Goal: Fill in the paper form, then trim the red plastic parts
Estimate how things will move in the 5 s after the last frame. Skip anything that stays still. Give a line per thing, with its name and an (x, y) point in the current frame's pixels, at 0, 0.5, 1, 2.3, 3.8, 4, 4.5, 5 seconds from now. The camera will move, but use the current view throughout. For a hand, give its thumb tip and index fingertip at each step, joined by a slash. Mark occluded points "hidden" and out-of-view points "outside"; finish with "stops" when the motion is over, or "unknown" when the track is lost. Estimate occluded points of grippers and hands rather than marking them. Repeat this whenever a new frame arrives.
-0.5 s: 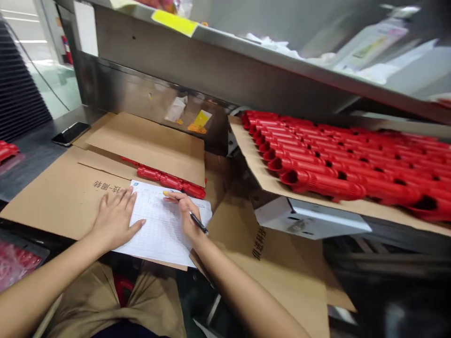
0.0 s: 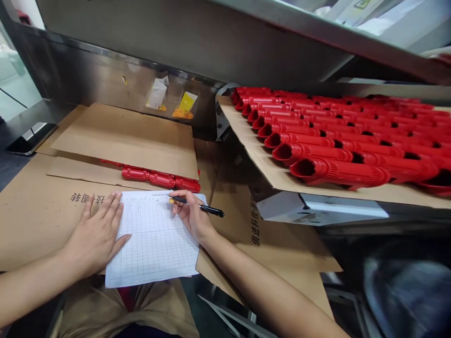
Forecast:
white paper form: (154, 236) (154, 237) (157, 240) stops
black pen: (199, 206) (200, 207) (199, 211) (181, 236) stops
left hand: (126, 229)/(122, 204) (129, 240)/(126, 205) (132, 249)/(137, 222) (129, 256)/(139, 220) (131, 256)/(138, 219) (131, 256)/(138, 218) (127, 255)/(132, 218) (128, 254)/(130, 218)
right hand: (187, 190)/(171, 196) (186, 192)/(172, 196) (183, 199)/(171, 204) (163, 237)/(160, 226) (163, 235)/(159, 225) (163, 235)/(159, 225) (166, 233)/(161, 224) (166, 231)/(160, 224)

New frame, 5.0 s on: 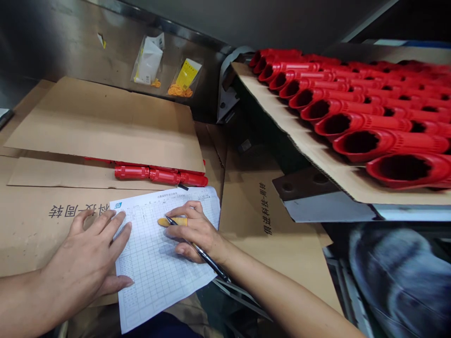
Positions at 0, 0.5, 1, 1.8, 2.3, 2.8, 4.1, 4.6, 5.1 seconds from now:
black pen: (197, 249) (201, 233) (169, 235) (167, 238) (167, 237) (168, 237) (219, 205) (215, 220) (213, 213)
left hand: (131, 272)/(129, 228) (131, 276)/(131, 232) (135, 281)/(132, 234) (134, 280)/(133, 234) (134, 281)/(132, 235) (134, 280)/(132, 235) (134, 283)/(135, 239) stops
right hand: (179, 250)/(167, 234) (168, 220)/(163, 212) (139, 224)/(140, 228) (135, 226)/(136, 231) (135, 225)/(136, 230) (136, 226)/(137, 232) (188, 193)/(189, 198) (187, 209)/(188, 214) (186, 204)/(188, 213)

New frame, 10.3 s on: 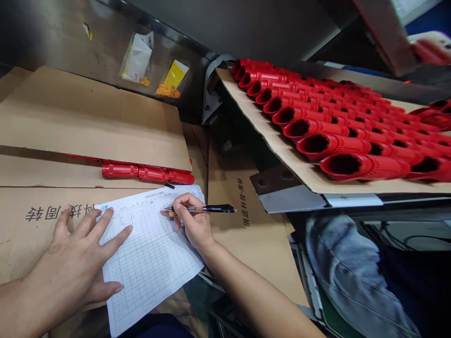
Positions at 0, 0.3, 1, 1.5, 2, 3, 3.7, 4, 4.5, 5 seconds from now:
left hand: (124, 283)/(129, 229) (125, 282)/(130, 228) (124, 283)/(129, 229) (125, 283)/(130, 228) (123, 284)/(128, 230) (123, 283)/(128, 230) (123, 283)/(128, 229) (124, 283)/(127, 229) (124, 283)/(128, 230) (121, 269)/(126, 231)

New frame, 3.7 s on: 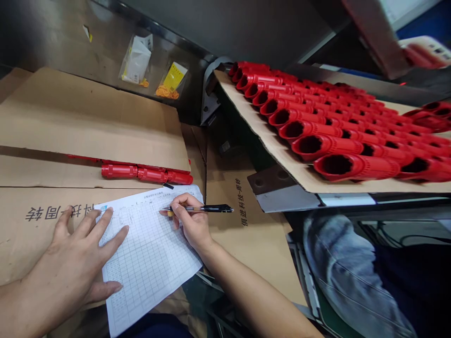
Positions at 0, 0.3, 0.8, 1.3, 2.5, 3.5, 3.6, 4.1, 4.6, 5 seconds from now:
black pen: (199, 208) (198, 208) (198, 208) (198, 203) (200, 204) (199, 205) (199, 205) (198, 205) (199, 204) (168, 222)
left hand: (122, 282)/(127, 229) (123, 282)/(127, 229) (123, 282)/(127, 230) (121, 268)/(125, 231) (118, 264)/(120, 230) (119, 263)/(120, 230) (118, 262)/(119, 229) (116, 259)/(119, 231) (118, 270)/(120, 230) (120, 276)/(121, 231)
right hand: (171, 200)/(174, 209) (171, 200)/(174, 209) (170, 200)/(173, 208) (173, 194)/(175, 203) (173, 195)/(174, 203) (172, 195)/(173, 203) (172, 195)/(173, 203) (172, 195)/(174, 204) (172, 196)/(173, 204) (136, 220)/(138, 218)

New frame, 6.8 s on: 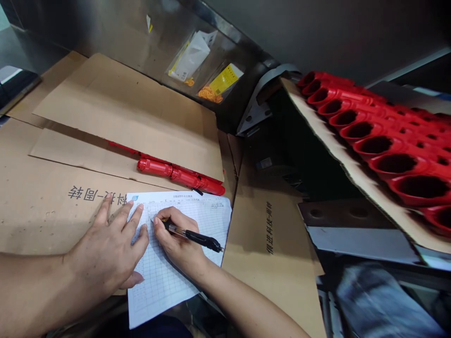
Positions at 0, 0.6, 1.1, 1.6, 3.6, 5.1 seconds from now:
white paper form: (175, 255) (175, 254) (199, 257) (181, 253) hidden hidden
black pen: (189, 235) (204, 227) (201, 236) (150, 318) outside hidden
left hand: (140, 275)/(146, 231) (140, 268)/(143, 228) (141, 223)/(138, 178) (106, 184)/(97, 178) unknown
right hand: (156, 218)/(157, 225) (168, 209)/(169, 218) (194, 207)/(171, 195) outside/(120, 311) unknown

